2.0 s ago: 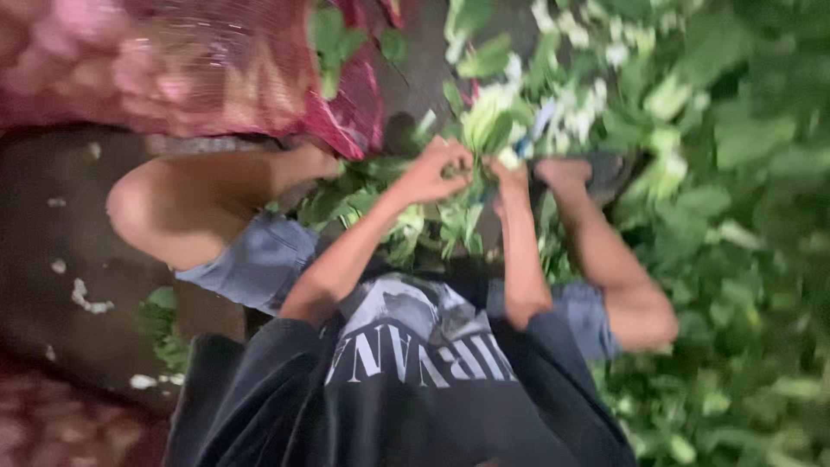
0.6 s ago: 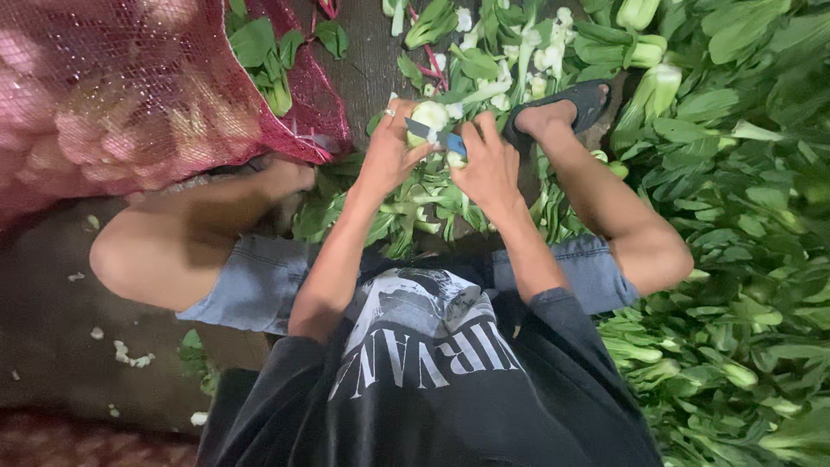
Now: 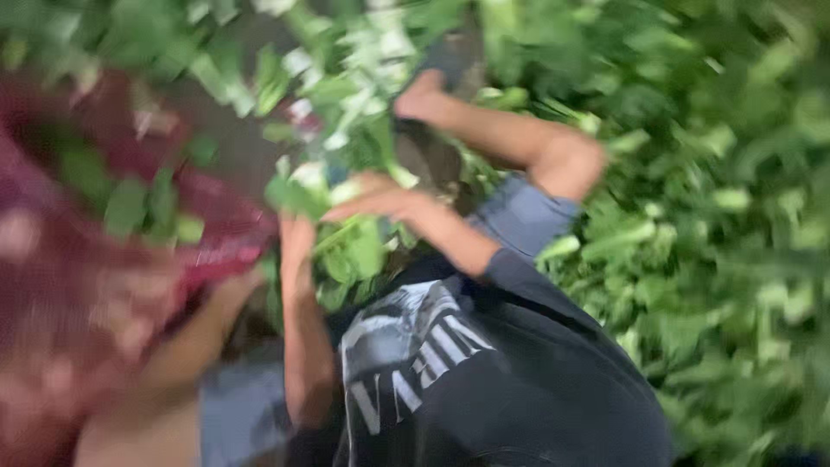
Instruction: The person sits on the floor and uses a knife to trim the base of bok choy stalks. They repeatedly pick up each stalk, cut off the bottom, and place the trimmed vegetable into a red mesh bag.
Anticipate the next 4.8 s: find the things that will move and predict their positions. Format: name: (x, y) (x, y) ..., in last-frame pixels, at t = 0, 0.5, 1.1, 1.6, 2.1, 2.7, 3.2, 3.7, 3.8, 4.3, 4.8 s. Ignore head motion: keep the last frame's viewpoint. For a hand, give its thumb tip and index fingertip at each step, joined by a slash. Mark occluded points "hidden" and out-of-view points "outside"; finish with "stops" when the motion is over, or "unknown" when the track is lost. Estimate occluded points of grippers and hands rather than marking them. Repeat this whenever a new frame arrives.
blue-handled knife: (336, 175) (361, 181) (356, 163) (375, 116) (595, 18) outside (591, 27) (501, 41) (489, 49) (380, 144) (386, 117)
small bok choy: (350, 221) (364, 197) (366, 177) (359, 179) hidden hidden hidden hidden hidden hidden hidden
bok choy: (309, 188) (303, 190) (323, 177) (344, 172) hidden hidden hidden hidden hidden hidden hidden
bok choy: hidden hidden hidden hidden hidden hidden (332, 182) (316, 185) (323, 175) (335, 162) (334, 166)
left hand: (306, 195)/(305, 181) (327, 211)/(294, 173) (342, 187)/(304, 163) (276, 139)/(277, 125) (130, 136)/(77, 156) (241, 147)/(233, 130) (258, 179)/(233, 197) (365, 180)/(360, 150) (355, 180)/(350, 163) (363, 172)/(326, 148) (360, 169)/(316, 151)
right hand: (339, 218)/(344, 185) (357, 208)/(349, 183) (361, 168)/(359, 149) (350, 133)/(355, 119) (394, 46)/(403, 30) (331, 50)/(342, 49) (592, 8)/(589, 6) (491, 57)/(485, 54) (479, 69)/(474, 68) (388, 123)/(403, 137) (392, 114)/(406, 122)

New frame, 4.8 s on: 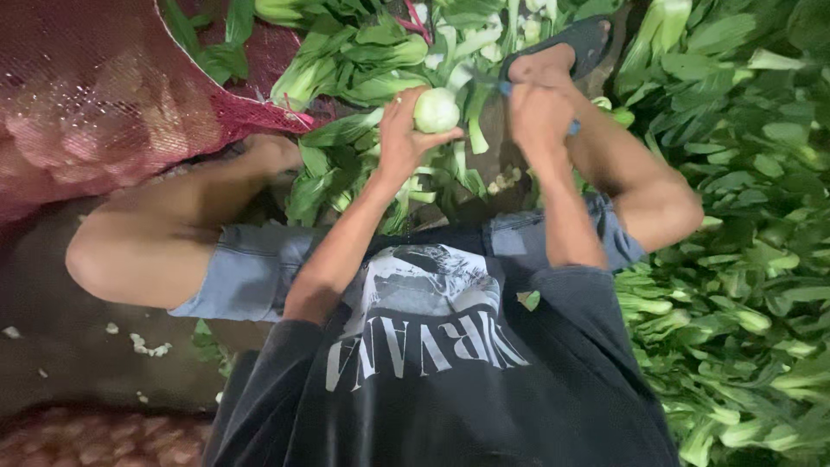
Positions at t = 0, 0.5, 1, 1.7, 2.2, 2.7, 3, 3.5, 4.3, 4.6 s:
blue-handled knife: (506, 88) (551, 107) (508, 116) (474, 117) (466, 125) (499, 103) (480, 170) outside (507, 111) (508, 107)
bok choy: (436, 112) (502, 135) (490, 129) (471, 136) (462, 142) (464, 142) (476, 134) hidden hidden hidden
bok choy: (392, 54) (392, 46) (437, 74) (456, 104) (456, 103) (455, 110) (468, 130) hidden hidden hidden
bok choy: (373, 88) (373, 88) (373, 88) (373, 88) (373, 88) (373, 88) (373, 88) (411, 127) (480, 75) (489, 74)
left hand: (459, 130)/(428, 86) (429, 65)/(424, 27) (439, 98)/(436, 60) (461, 121)/(456, 89) (456, 124)/(451, 96) (444, 96)/(432, 82) (398, 109)/(372, 101) (412, 143)/(410, 95) (490, 112)/(476, 38) (488, 111)/(480, 39)
right hand: (515, 90)/(522, 104) (518, 118)/(519, 98) (470, 142)/(497, 108) (462, 147)/(483, 111) (450, 151)/(475, 118) (465, 144)/(469, 108) (499, 116)/(496, 108) outside (539, 87)/(526, 95) (543, 89)/(535, 103)

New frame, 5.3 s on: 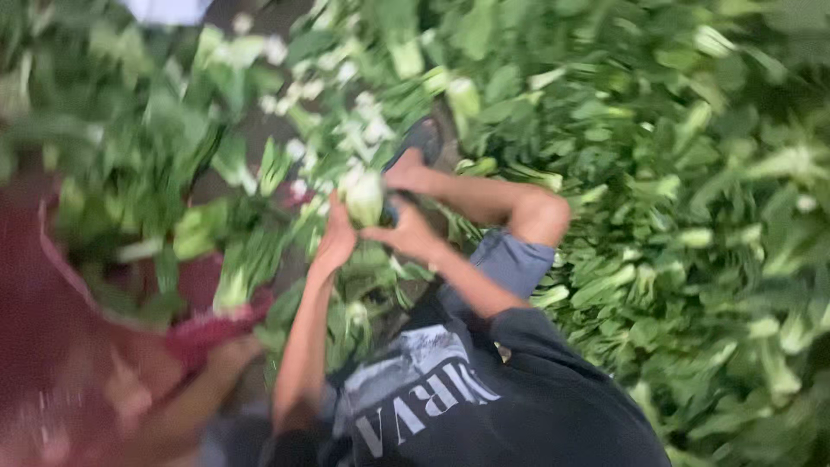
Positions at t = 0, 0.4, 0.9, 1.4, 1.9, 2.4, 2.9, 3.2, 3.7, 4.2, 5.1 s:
blue-handled knife: (390, 208) (421, 215) (400, 230) (569, 34) (355, 196) (329, 177) (357, 128) (342, 141) (396, 163) (395, 139) (369, 176)
bok choy: (363, 201) (406, 234) (380, 249) hidden hidden hidden hidden hidden hidden hidden hidden
large bok choy: (243, 272) (243, 272) (260, 261) (206, 200) (201, 229) (277, 185) (299, 185) (330, 203) (372, 214) (370, 203) (359, 199)
bok choy: (204, 227) (204, 227) (204, 227) (204, 227) (204, 227) (204, 227) (204, 227) (204, 227) (204, 227) (200, 203) (268, 208)
left hand: (348, 202)/(342, 181) (270, 241)/(243, 240) (276, 284)/(220, 288) (183, 229)/(141, 219) (204, 224)/(170, 193) (327, 201)/(270, 160) (332, 200)/(300, 164) (302, 167)/(324, 159) (249, 187)/(266, 189) (197, 202)/(194, 210) (280, 207)/(240, 192)
right hand: (367, 226)/(382, 183) (409, 205)/(393, 206) (385, 227)/(371, 225) outside (358, 208)/(357, 194) (332, 153)/(349, 163) (357, 157)/(376, 143) (339, 180)/(327, 149) (379, 184)/(377, 162) (390, 179)/(377, 152) (367, 220)/(356, 174)

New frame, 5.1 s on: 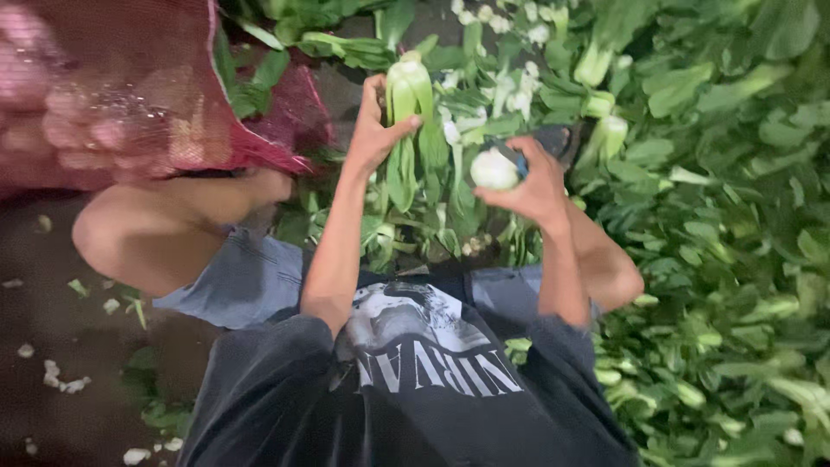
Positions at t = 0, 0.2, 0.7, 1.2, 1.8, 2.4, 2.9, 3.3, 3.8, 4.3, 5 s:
blue-handled knife: (515, 158) (492, 145) (475, 153) (477, 180) (446, 224) (660, 126) (606, 110) (484, 123) (533, 101) (561, 101) (513, 126)
large bok choy: (494, 171) (479, 160) (473, 166) (441, 192) (426, 194) hidden hidden hidden hidden hidden hidden
bok choy: (411, 114) (429, 120) (442, 145) (416, 157) (399, 180) hidden hidden hidden hidden hidden hidden
slender bok choy: (348, 49) (348, 49) (348, 49) (348, 49) (348, 49) (348, 49) (360, 70) (434, 113) (444, 130) (524, 147) (495, 141)
bok choy: hidden hidden hidden hidden hidden hidden hidden (316, 19) (316, 19) (316, 19) (371, 78)
left hand: (417, 120)/(395, 80) (436, 144)/(424, 99) (450, 170)/(446, 130) (420, 145)/(433, 135) (333, 113)/(339, 113) (336, 48)/(336, 53) (359, 49)/(360, 39) (444, 135)/(436, 89) (447, 151)/(454, 131) (351, 49)/(361, 80) (387, 78)/(365, 51)
right hand: (479, 191)/(505, 147) (474, 182)/(496, 135) (472, 185)/(489, 140) (452, 190)/(452, 155) (467, 180)/(457, 167) (492, 102)/(496, 101) (591, 99)/(584, 103) (494, 110)/(500, 123) (519, 111)/(527, 107) (542, 128)/(532, 107) (475, 153)/(493, 121)

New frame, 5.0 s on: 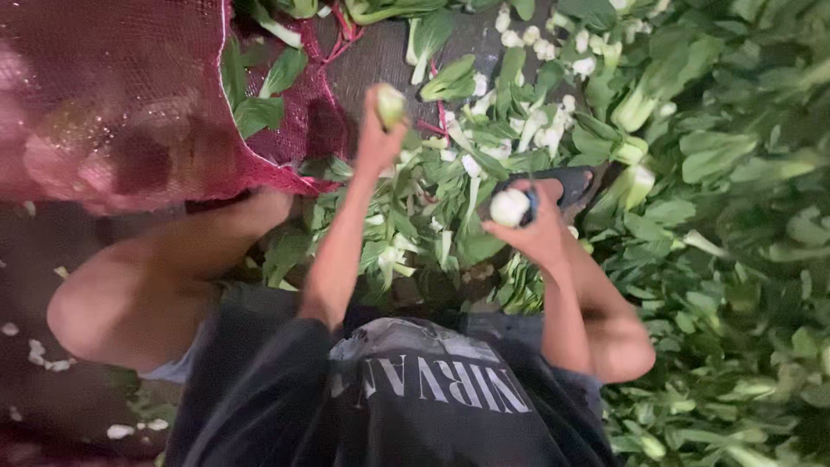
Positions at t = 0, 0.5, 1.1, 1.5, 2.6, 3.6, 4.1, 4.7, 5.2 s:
blue-handled knife: (532, 201) (478, 216) (487, 217) (689, 308) (489, 148) (515, 168) (502, 204) (482, 169) (481, 149)
slender bok choy: (510, 208) (469, 223) (465, 208) (704, 282) hidden hidden hidden hidden hidden
bok choy: (389, 108) (452, 185) (450, 187) (699, 268) hidden hidden hidden hidden hidden
small bok choy: (449, 80) (449, 80) (449, 80) (449, 80) (412, 94) (448, 157) (454, 222) (450, 202) (445, 178)
left hand: (407, 113)/(387, 80) (464, 220)/(461, 174) (447, 173)/(440, 152) (416, 144)/(398, 123) (424, 119)/(415, 87) (438, 155)/(446, 148) (375, 98)/(359, 84) outside outside
right hand: (487, 223)/(512, 187) (464, 251)/(485, 214) (458, 230)/(468, 201) (522, 182)/(528, 174) (495, 154)/(500, 156) (505, 169)/(491, 171) (475, 207)/(480, 202) (463, 167)/(450, 168) (468, 149)/(452, 145)

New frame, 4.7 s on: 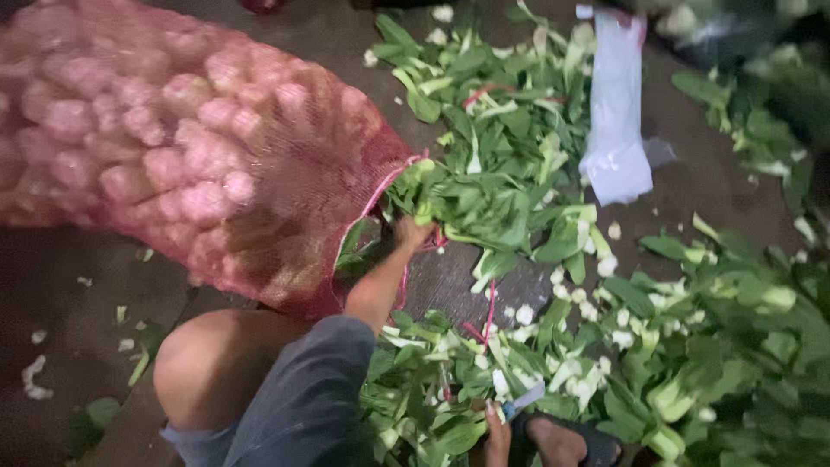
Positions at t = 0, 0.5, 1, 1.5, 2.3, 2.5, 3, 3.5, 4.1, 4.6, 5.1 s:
blue-handled knife: (508, 410) (512, 390) (511, 417) (534, 456) (551, 466) (497, 465) outside outside outside outside outside
small bok choy: (467, 428) (468, 405) (472, 439) outside outside outside outside hidden hidden hidden hidden
large bok choy: (460, 208) (419, 230) (426, 64) (475, 374) (481, 413) (452, 453) outside hidden hidden hidden hidden
bok choy: hidden hidden (433, 278) (433, 278) (433, 278) (433, 278) (433, 278) (433, 278) (454, 311) (488, 431) (482, 452)
left hand: (447, 217)/(419, 197) (404, 180)/(398, 162) (460, 14)/(453, 13) (486, 427)/(494, 360) (474, 449)/(486, 394) (443, 376)/(452, 365) (412, 388)/(409, 378) (438, 269)/(413, 255) (464, 330)/(451, 288) (486, 465)/(499, 421) outside/(490, 430)
right hand: (490, 399)/(478, 393) (501, 385)/(487, 375) (489, 416)/(487, 406) (514, 462)/(540, 463) (496, 463)/(516, 447) (453, 451)/(470, 430) outside outside outside outside outside

